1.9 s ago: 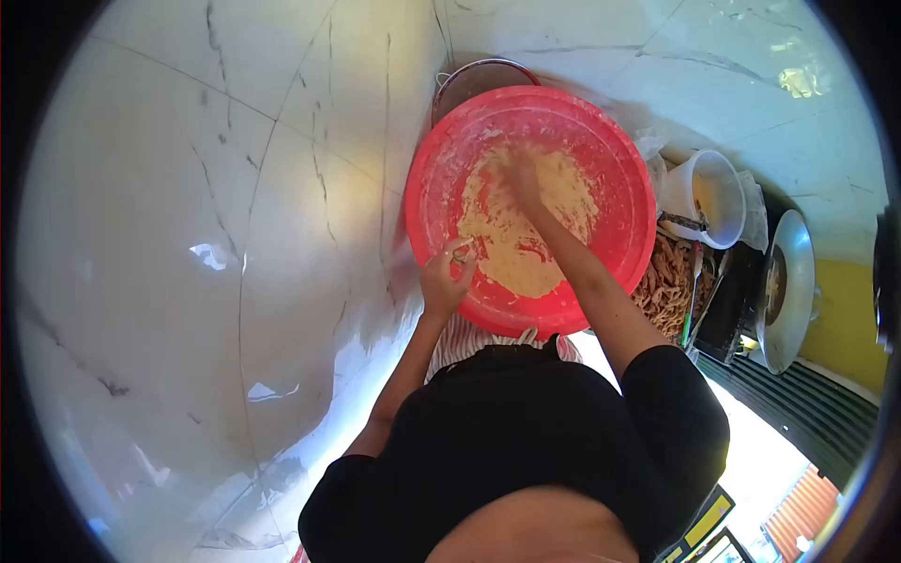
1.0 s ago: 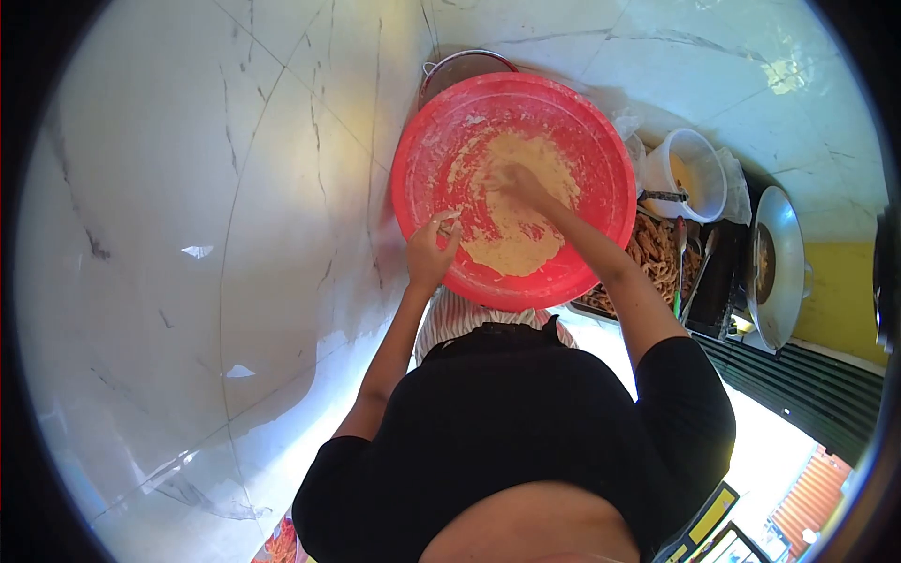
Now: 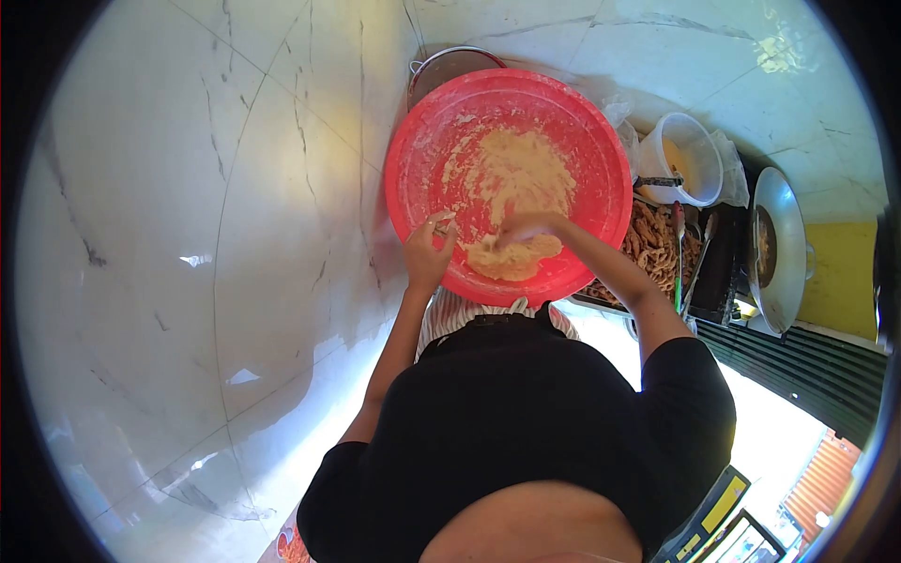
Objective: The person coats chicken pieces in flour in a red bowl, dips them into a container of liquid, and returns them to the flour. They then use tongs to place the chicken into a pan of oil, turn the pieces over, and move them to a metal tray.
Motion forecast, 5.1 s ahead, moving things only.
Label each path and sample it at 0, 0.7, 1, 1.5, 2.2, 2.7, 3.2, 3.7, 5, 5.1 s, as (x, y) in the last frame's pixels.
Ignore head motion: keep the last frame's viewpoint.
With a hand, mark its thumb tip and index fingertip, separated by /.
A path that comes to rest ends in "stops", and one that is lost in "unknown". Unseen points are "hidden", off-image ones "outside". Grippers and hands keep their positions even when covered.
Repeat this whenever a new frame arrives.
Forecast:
flour-coated chicken piece: (491, 243) (499, 250) (502, 252) (516, 215) (452, 220) (442, 194) (486, 260) (458, 201) (458, 154) (455, 161)
right hand: (501, 256)/(513, 249) (500, 278)/(489, 257) (513, 272)/(494, 253) (508, 264)/(523, 222) (463, 238)/(462, 232) (448, 199)/(445, 178) (500, 277)/(491, 257) (458, 209)/(450, 197) (464, 169)/(464, 145) (466, 174)/(460, 151)

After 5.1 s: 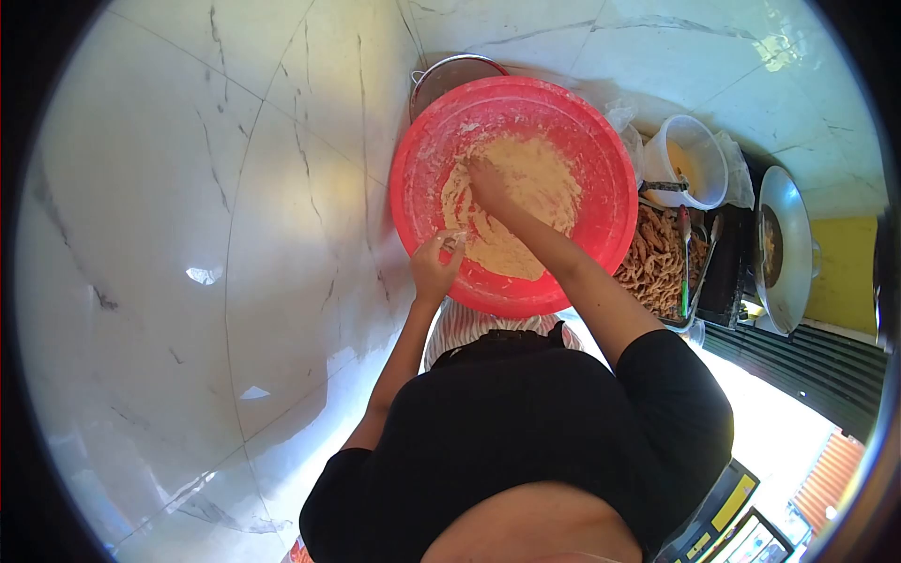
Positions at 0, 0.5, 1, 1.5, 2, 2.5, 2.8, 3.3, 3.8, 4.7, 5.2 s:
metal tongs with green grip: (686, 262) (686, 262) (686, 262) (686, 262) (686, 262) (686, 262) (686, 262) (686, 262) (728, 301) (761, 417) (763, 494)
flour-coated chicken piece: (462, 169) (464, 214) (467, 261) (480, 212) hidden hidden hidden hidden hidden hidden hidden
left hand: (461, 241)/(457, 233) (459, 241)/(457, 238) (454, 241)/(453, 240) (453, 244)/(454, 240) (457, 243)/(458, 240) (415, 245)/(419, 242) (436, 236)/(437, 233) (635, 263)/(615, 229) (638, 239)/(621, 212) (650, 258)/(646, 238) (613, 359)/(607, 353)
right hand: (473, 182)/(466, 159) (511, 280)/(504, 255) (468, 277)/(473, 263) (475, 230)/(477, 214) (511, 223)/(517, 218) (491, 271)/(495, 263) (566, 265)/(562, 252) (669, 290)/(679, 282) (668, 295)/(672, 297) (684, 374)/(704, 366) (703, 445)/(714, 443)

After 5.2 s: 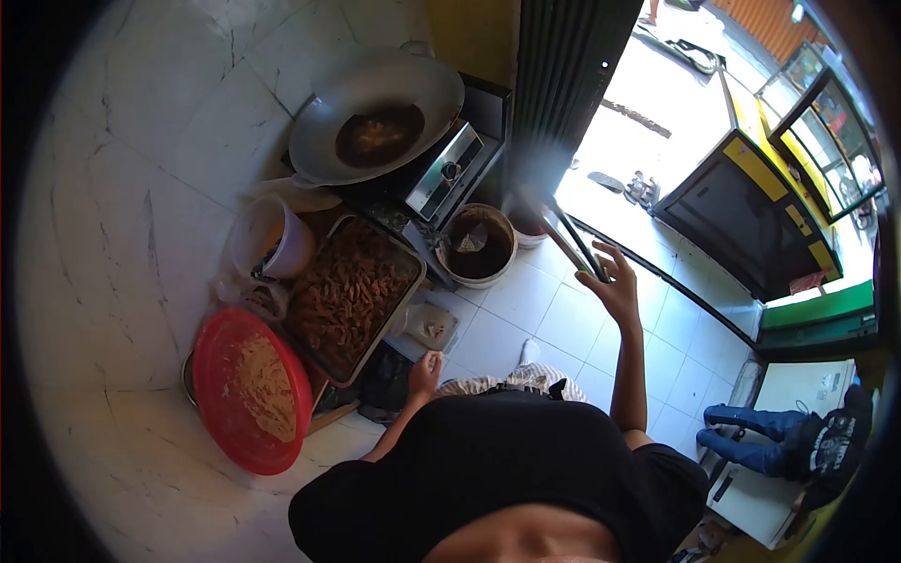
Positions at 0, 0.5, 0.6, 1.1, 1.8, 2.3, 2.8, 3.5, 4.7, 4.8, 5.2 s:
metal tongs with green grip: (567, 239) (597, 115) (580, 93) (568, 78) (561, 54) (556, 49) (558, 52) (512, 67) (419, 85) (416, 92) (398, 106)
left hand: (439, 354)/(438, 354) (481, 352)/(476, 356) (485, 328)/(478, 330) (491, 223)/(485, 227) (467, 189)/(454, 192) (450, 181)/(447, 184) (452, 179)/(446, 187) (512, 150)/(494, 149) (414, 226)/(396, 234) (407, 227)/(390, 235) (392, 237)/(383, 239)
right hand: (578, 276)/(596, 246) (606, 162)/(617, 135) (596, 140)/(604, 113) (583, 88)/(579, 73) (576, 70)/(564, 61) (567, 66)/(553, 59) (565, 69)/(552, 64) (535, 89)/(511, 76) (445, 90)/(433, 78) (440, 97)/(428, 85) (424, 105)/(416, 96)

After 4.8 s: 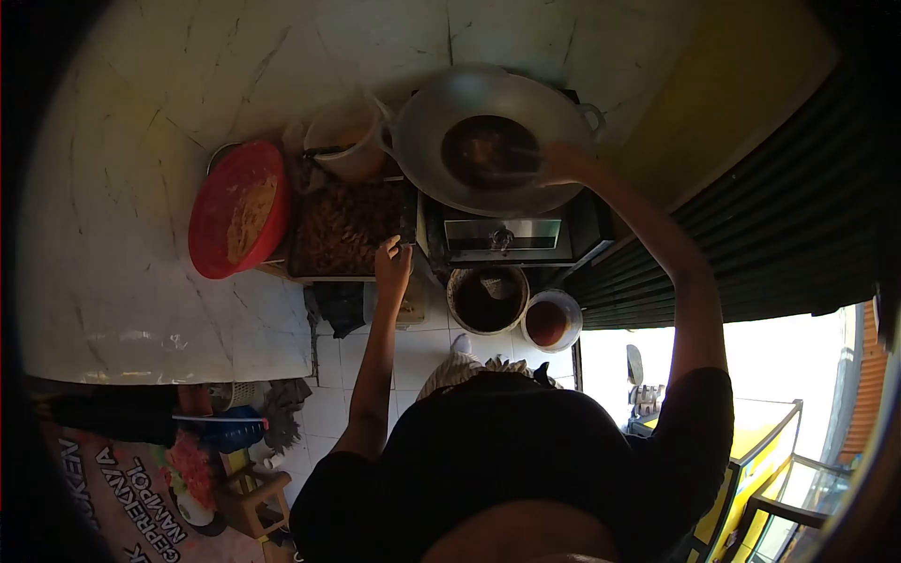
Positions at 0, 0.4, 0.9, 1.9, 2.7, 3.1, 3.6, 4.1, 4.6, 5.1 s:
metal tongs with green grip: (521, 163) (502, 159) (512, 166) (531, 132) (525, 163) (531, 140) (505, 138) (491, 143) (518, 152) (518, 130)
golden fried chicken piece: (483, 146) (483, 146) (483, 146) (500, 136) (502, 135) (498, 134) (495, 136) (491, 138) stops
golden fried chicken piece: hidden (470, 155) (474, 160) (477, 141) (488, 166) (476, 155) (462, 143) (466, 139) (488, 166) (489, 163)
right hand: (543, 185)/(550, 163) (530, 175)/(535, 160) (539, 179)/(541, 165) (559, 149)/(559, 127) (547, 177)/(551, 161) (559, 152)/(560, 137) (523, 151)/(532, 140) (505, 158)/(517, 147) (545, 172)/(547, 152) (545, 133)/(527, 111)

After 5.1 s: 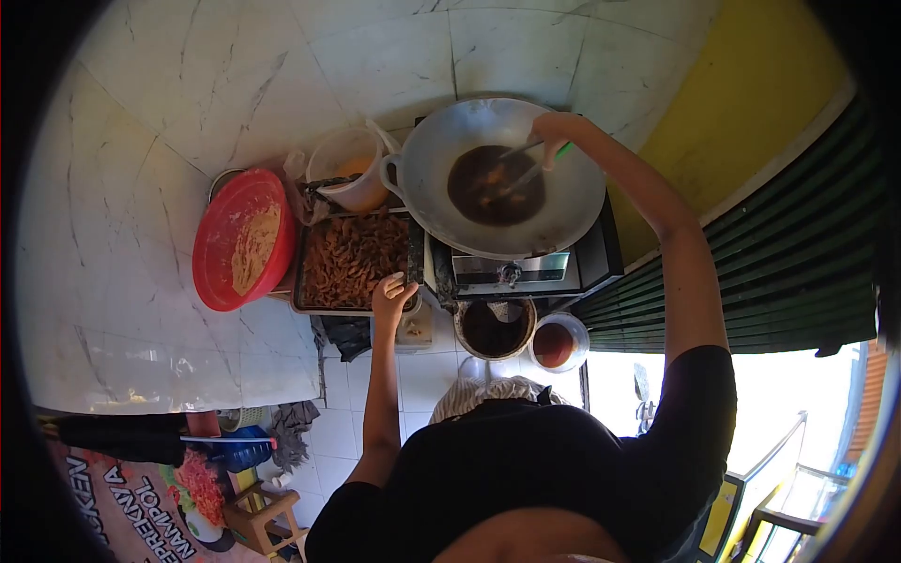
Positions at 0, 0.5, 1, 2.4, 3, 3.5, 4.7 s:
metal tongs with green grip: (525, 163) (543, 162) (541, 187) (313, 249) (366, 243) (381, 243) (341, 247)
golden fried chicken piece: (494, 175) (506, 168) (508, 187) (507, 173) (507, 173) (507, 173) hidden
golden fried chicken piece: (496, 196) (501, 176) (502, 193) (511, 187) (511, 187) (511, 187) hidden
left hand: (415, 283)/(400, 273) (414, 284)/(398, 274) (414, 281)/(399, 272) (364, 444)/(365, 448) (257, 296)/(244, 286) (256, 290)/(250, 282) (204, 271)/(201, 265)
right hand: (553, 167)/(534, 143) (570, 174)/(562, 149) (570, 203)/(570, 179) (356, 268)/(351, 229) (367, 271)/(392, 258) (388, 260)/(405, 241) (239, 258)/(239, 254)

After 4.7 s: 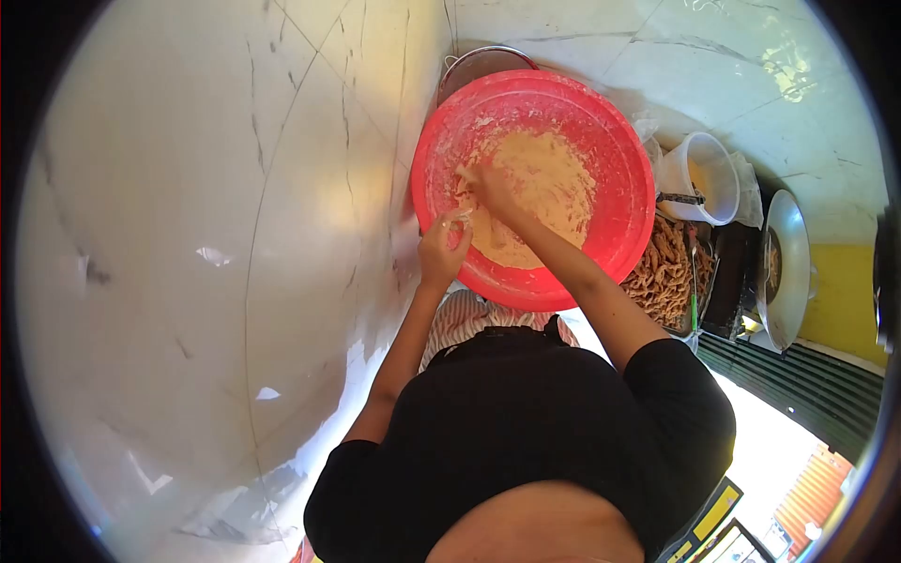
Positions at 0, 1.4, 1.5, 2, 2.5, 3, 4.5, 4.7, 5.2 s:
flour-coated chicken piece: (466, 183) (505, 215) (502, 235) (510, 233) (500, 230) (490, 226) hidden (479, 210) (465, 210)
right hand: (467, 187)/(466, 180) (508, 233)/(507, 227) (513, 245)/(509, 228) (521, 251)/(518, 232) (553, 154)/(553, 145) (489, 244)/(490, 233) (485, 265)/(490, 262) (490, 213)/(492, 221) (472, 224)/(468, 199)

